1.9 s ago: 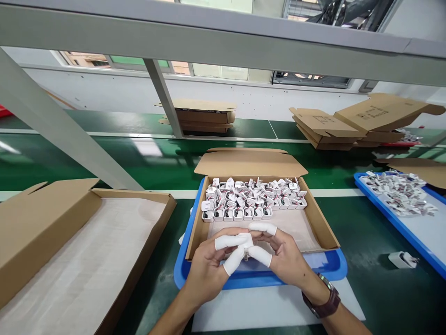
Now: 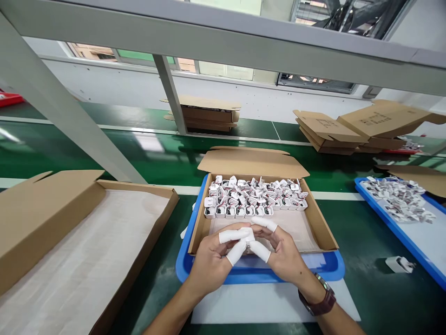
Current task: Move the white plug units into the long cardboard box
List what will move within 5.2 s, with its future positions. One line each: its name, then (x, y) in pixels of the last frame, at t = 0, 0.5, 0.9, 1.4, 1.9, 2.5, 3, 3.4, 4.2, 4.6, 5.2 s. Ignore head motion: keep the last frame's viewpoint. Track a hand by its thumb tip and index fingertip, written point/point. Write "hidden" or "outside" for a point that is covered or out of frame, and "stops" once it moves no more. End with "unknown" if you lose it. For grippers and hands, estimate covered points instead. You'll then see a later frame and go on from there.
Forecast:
white plug unit: (248, 238) (248, 236) (248, 235) (242, 238) (240, 242) (242, 237) (243, 239) (251, 242) (250, 238) (248, 236) (250, 239)
left hand: (247, 245)/(253, 231) (247, 240)/(250, 227) (245, 238)/(250, 223) (250, 243)/(249, 229) (247, 246)/(246, 236) (245, 247)/(246, 227) (246, 244)/(245, 226) (247, 250)/(255, 232) (247, 244)/(251, 229) (247, 245)/(246, 222) (248, 244)/(253, 227)
right hand: (249, 245)/(249, 223) (253, 245)/(249, 221) (257, 242)/(251, 231) (256, 243)/(249, 233) (256, 251)/(246, 240) (261, 244)/(252, 233) (259, 246)/(249, 233) (257, 248)/(250, 231) (253, 243)/(247, 222) (258, 240)/(250, 221) (253, 245)/(250, 228)

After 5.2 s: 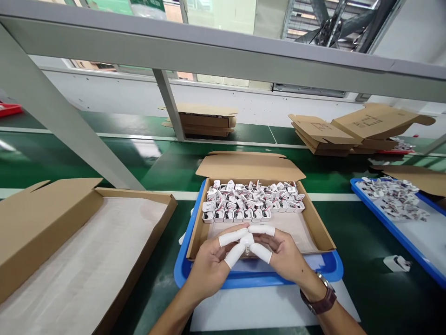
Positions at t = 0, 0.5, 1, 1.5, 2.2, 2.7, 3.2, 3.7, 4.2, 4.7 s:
white plug unit: (247, 242) (248, 245) (246, 241) (247, 242) (247, 241) (247, 242) (246, 241) (243, 236) (243, 239) (242, 234)
right hand: (251, 247)/(247, 231) (249, 249)/(244, 233) (252, 245)/(246, 226) (248, 247)/(246, 228) (245, 250)/(247, 227) (247, 248)/(245, 231) (247, 244)/(242, 229) (252, 244)/(246, 223) (256, 239)/(251, 229) (255, 239)/(253, 236)

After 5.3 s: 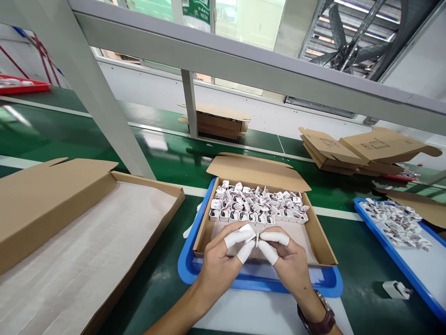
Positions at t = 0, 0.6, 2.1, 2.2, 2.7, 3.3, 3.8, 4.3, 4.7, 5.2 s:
white plug unit: (251, 235) (246, 245) (263, 244) (263, 242) (261, 240) (263, 242) (261, 241) (262, 240) (257, 238) (256, 245)
left hand: (248, 242)/(253, 234) (252, 247)/(253, 236) (257, 251)/(263, 241) (258, 250)/(262, 237) (254, 248)/(259, 235) (255, 251)/(261, 239) (254, 251)/(261, 240) (255, 250)/(261, 238) (251, 252)/(252, 228) (260, 255)/(257, 230)
right hand: (262, 243)/(261, 241) (262, 255)/(258, 246) (257, 253)/(255, 233) (259, 251)/(256, 231) (261, 251)/(257, 230) (259, 252)/(254, 234) (257, 252)/(255, 234) (257, 250)/(256, 230) (266, 241)/(258, 225) (263, 244)/(253, 230)

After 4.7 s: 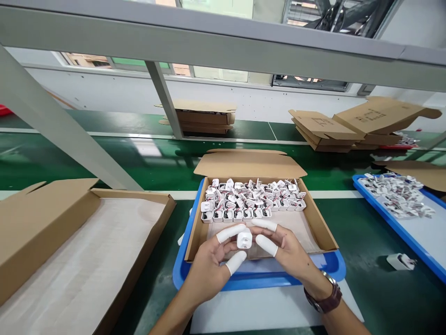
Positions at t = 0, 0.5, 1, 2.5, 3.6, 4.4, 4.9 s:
white plug unit: (244, 240) (241, 245) (26, 242) (77, 206) (89, 205) stops
white plug unit: (207, 217) (207, 217) (207, 217) (207, 217) (206, 216) (238, 251) (252, 254)
left hand: (245, 252)/(244, 226) (254, 254)/(249, 228) (54, 248)/(42, 221) (107, 218)/(104, 209) (186, 220)/(203, 209) (249, 276)/(260, 251) (258, 251)/(273, 242)
right hand: (258, 239)/(250, 223) (254, 244)/(245, 228) (254, 249)/(245, 236) unknown

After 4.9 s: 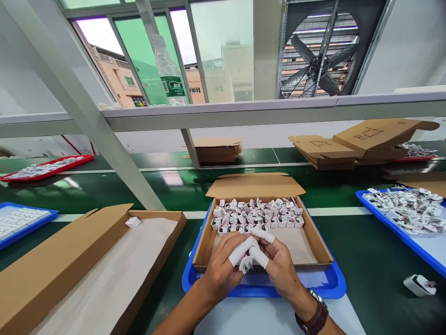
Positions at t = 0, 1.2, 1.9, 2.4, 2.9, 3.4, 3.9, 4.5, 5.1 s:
white plug unit: (247, 262) (245, 249) (244, 249) (244, 252) (242, 255) (242, 250) (245, 253) stops
left hand: (247, 254)/(255, 242) (241, 254)/(241, 234) (238, 256)/(241, 233) (236, 250)/(239, 242) (236, 252)/(239, 242) (237, 254)/(238, 240) (236, 256)/(240, 243) (235, 256)/(241, 242) (237, 255)/(243, 245)
right hand: (250, 251)/(249, 231) (250, 247)/(247, 235) (250, 255)/(243, 244) (247, 256)/(243, 253) (250, 259)/(237, 247) (248, 259)/(237, 244) (245, 255)/(242, 240) stops

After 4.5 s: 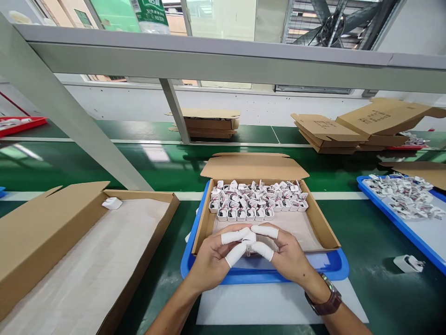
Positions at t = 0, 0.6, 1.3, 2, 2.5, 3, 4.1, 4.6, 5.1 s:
white plug unit: (249, 240) (249, 241) (249, 237) (247, 235) (162, 238) (112, 207) (117, 207) (120, 203) (116, 204)
left hand: (247, 248)/(253, 233) (248, 247)/(254, 236) (247, 240)/(249, 227) (252, 245)/(250, 224) (167, 249)/(160, 216) (120, 200)/(114, 194) (122, 206)/(115, 203) (123, 196)/(117, 193) (121, 196)/(116, 194)
right hand: (254, 246)/(249, 230) (253, 246)/(248, 229) (254, 247)/(250, 223) (253, 243)/(246, 223) (259, 242)/(250, 229) (254, 247)/(247, 234) (257, 252)/(248, 233) (257, 252)/(248, 236) (261, 254)/(248, 236)

